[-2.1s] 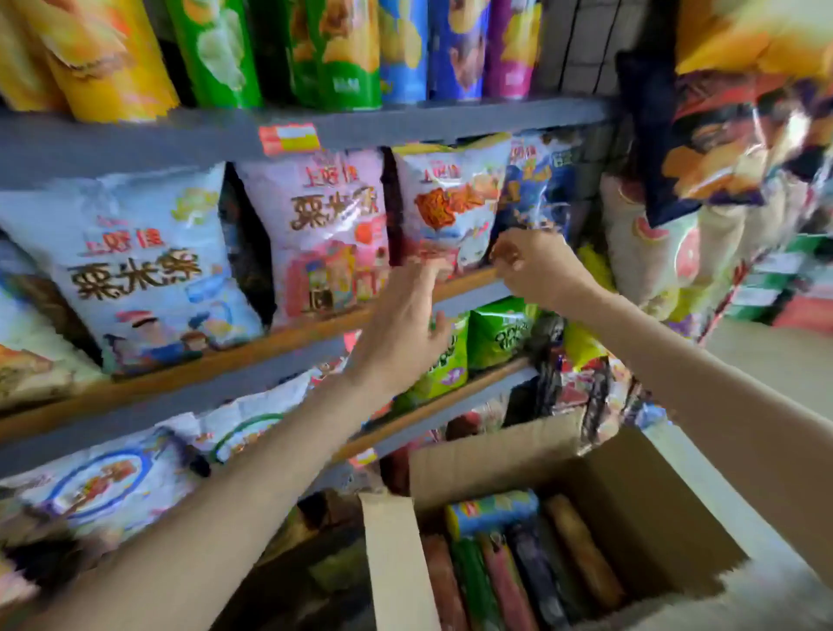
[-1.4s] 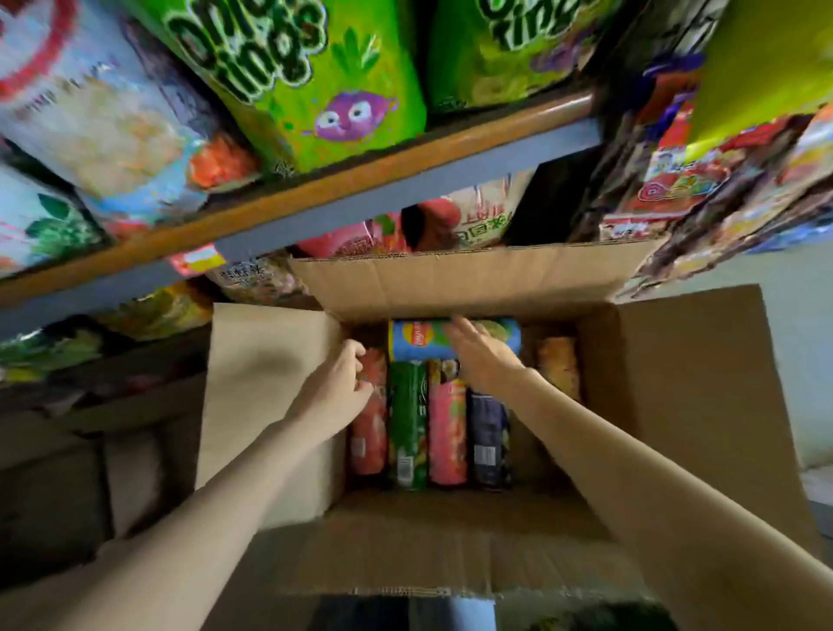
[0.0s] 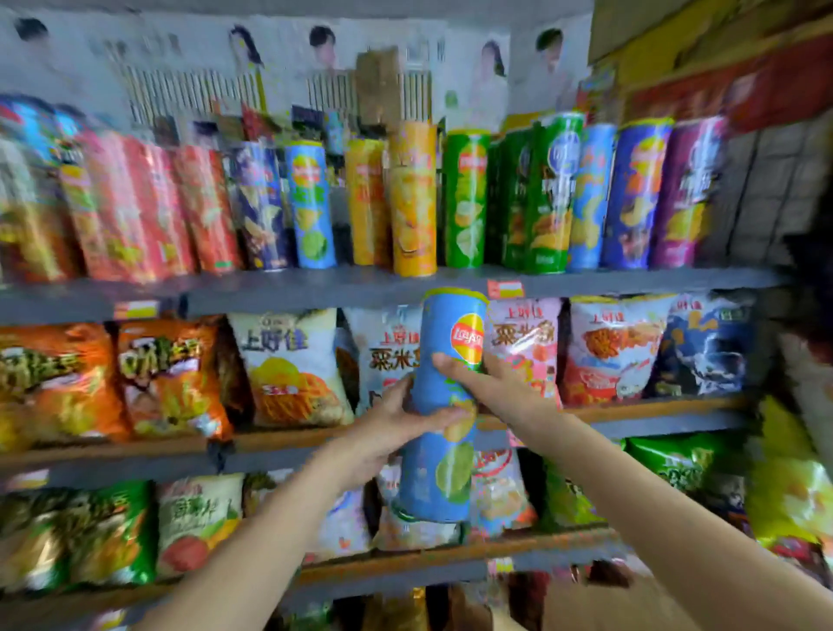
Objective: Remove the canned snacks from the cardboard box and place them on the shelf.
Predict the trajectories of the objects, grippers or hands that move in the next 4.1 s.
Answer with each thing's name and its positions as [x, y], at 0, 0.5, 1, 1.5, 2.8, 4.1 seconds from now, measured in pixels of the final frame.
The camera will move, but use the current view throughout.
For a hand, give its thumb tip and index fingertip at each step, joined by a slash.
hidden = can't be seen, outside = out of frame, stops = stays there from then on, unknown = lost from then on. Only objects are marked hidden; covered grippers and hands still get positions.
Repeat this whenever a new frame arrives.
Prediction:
light blue Lay's lime chip can: [444, 406] [313, 234] [315, 198] [300, 208] stops
green barbecue chip can: hidden hidden hidden hidden outside [354, 411]
left hand: [461, 418]/[457, 388] [312, 235]/[332, 218] [237, 242]/[239, 236] [254, 251]/[263, 243] outside [358, 456]/[384, 428]
right hand: [432, 366]/[431, 366] [329, 279]/[331, 269] [280, 238]/[311, 226] [294, 230]/[343, 208] outside [406, 327]/[405, 314]

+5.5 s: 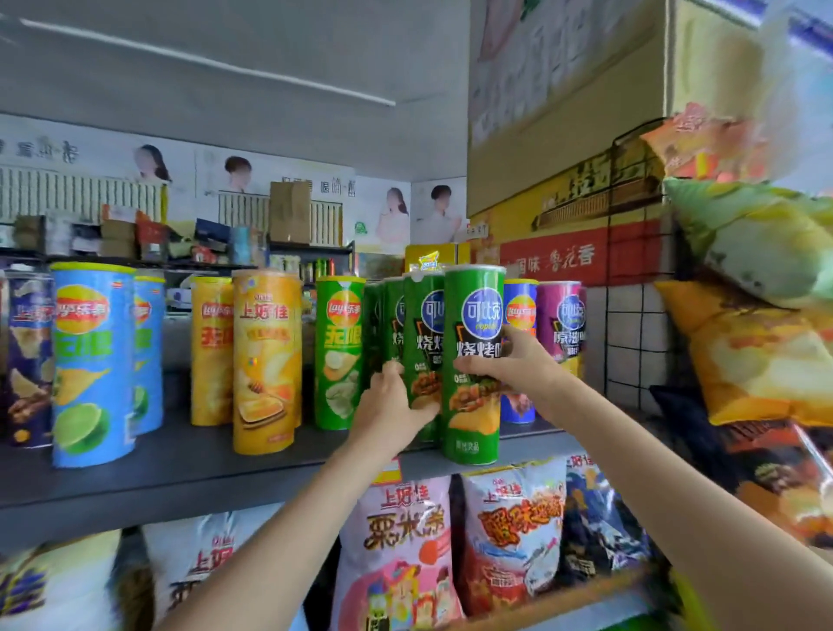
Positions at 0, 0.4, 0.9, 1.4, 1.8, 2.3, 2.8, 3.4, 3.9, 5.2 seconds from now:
green barbecue chip can: [472, 364] [471, 356] [454, 355] [449, 359] [473, 355] [476, 355] [467, 355] [454, 356] [442, 359] hidden
green barbecue chip can: [424, 351] [418, 349] [407, 348] [406, 350] [416, 350] [415, 350] [418, 350] [411, 348] hidden hidden
left hand: [440, 399]/[406, 368] [423, 400]/[399, 374] [412, 401]/[387, 366] [398, 403]/[390, 376] [409, 395]/[388, 362] [427, 394]/[384, 367] [428, 399]/[397, 361] [411, 388]/[393, 356] [385, 383]/[376, 350] outside
right hand: [453, 361]/[470, 335] [439, 350]/[460, 334] [436, 358]/[451, 335] [426, 353]/[454, 333] [449, 351]/[481, 331] [452, 352]/[481, 328] [448, 353]/[471, 329] [439, 354]/[457, 334] [419, 365]/[446, 337] outside

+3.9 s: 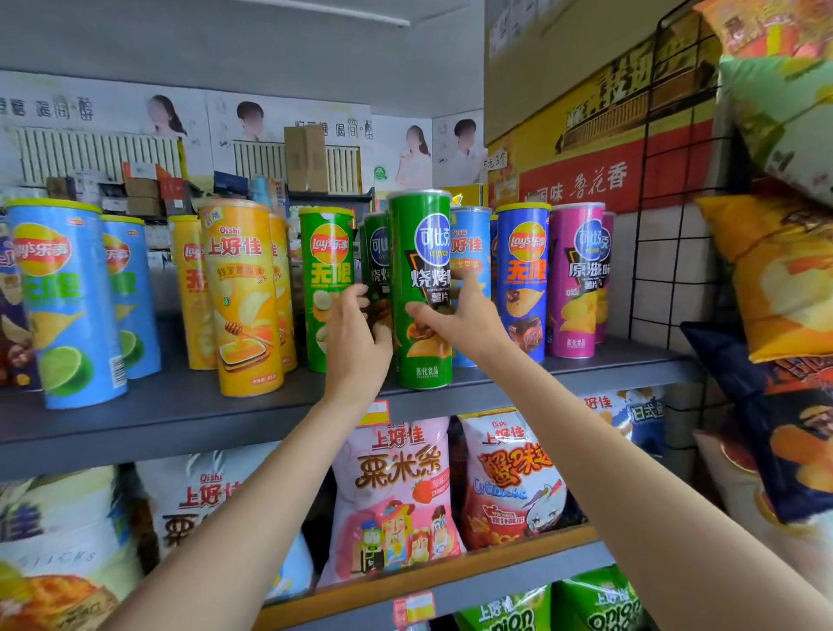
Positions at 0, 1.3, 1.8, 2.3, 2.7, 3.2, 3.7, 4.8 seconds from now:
green barbecue chip can: [422, 289] hidden hidden [372, 296] stops
left hand: [374, 322]/[363, 286] outside unknown
right hand: [407, 301]/[441, 270] outside outside outside/[79, 598] outside outside outside outside

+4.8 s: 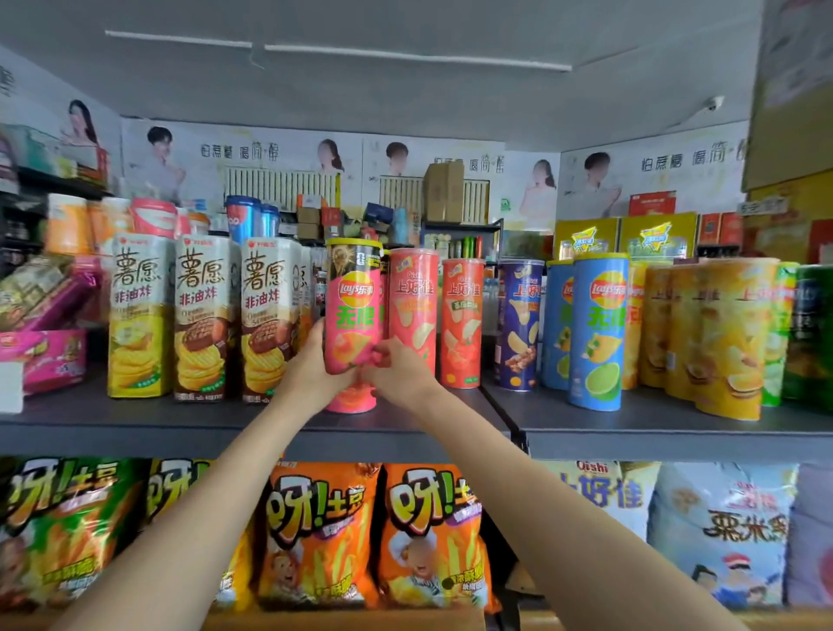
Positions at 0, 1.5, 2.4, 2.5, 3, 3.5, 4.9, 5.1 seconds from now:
dark blue Oishi chip can: hidden outside outside outside outside outside [564, 329] [528, 333]
left hand: [373, 370]/[339, 320] outside outside outside outside outside [605, 375]/[584, 328] [560, 375]/[538, 336]
right hand: [358, 370]/[370, 351] outside outside outside outside outside [580, 353]/[591, 339] [613, 336]/[621, 317]

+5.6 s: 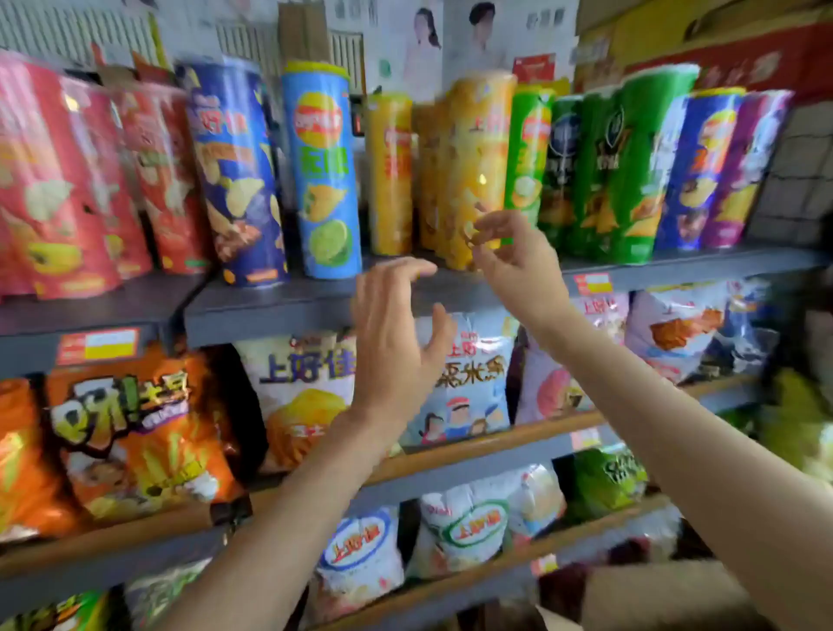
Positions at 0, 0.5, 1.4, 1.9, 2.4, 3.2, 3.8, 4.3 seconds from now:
orange Oishi chip can: outside outside outside [567, 494] [415, 282] [490, 149] [419, 163] [479, 170]
left hand: [432, 301]/[427, 268] outside/[647, 628] outside [584, 558]/[563, 529] [224, 332]/[364, 307] [499, 208]/[456, 157] [424, 207]/[385, 159] [468, 212]/[429, 154]
right hand: [470, 250]/[470, 233] [713, 605]/[708, 610] outside [598, 496]/[573, 485] [460, 369]/[497, 280] [445, 243]/[470, 193] [449, 225]/[486, 200] [477, 216]/[491, 199]

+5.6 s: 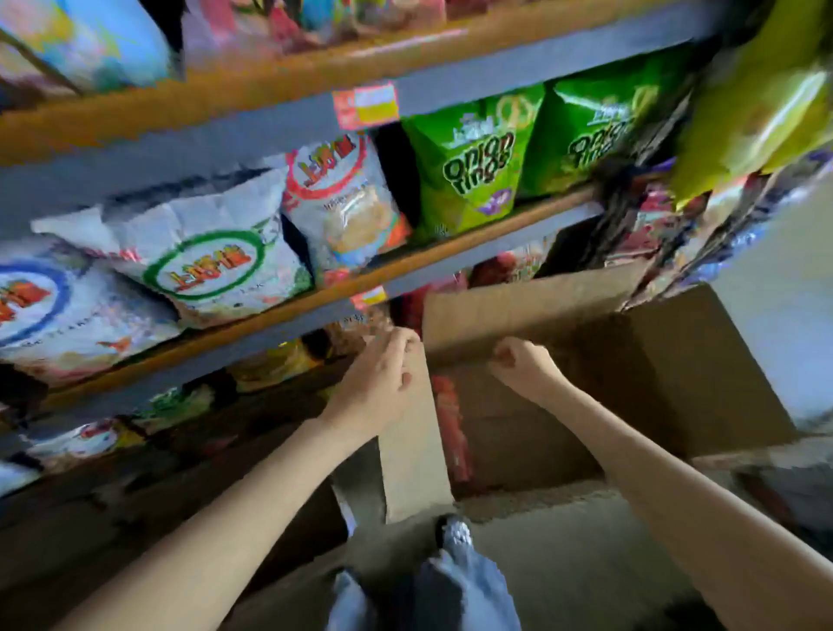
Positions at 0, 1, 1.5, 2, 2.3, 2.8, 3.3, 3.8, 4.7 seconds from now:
red Oishi tomato chip can: [450, 429] [524, 304] hidden hidden hidden hidden hidden hidden hidden
left hand: [400, 370]/[416, 340] [477, 342]/[474, 261] unknown
right hand: [491, 367]/[496, 361] [503, 279]/[481, 304] unknown

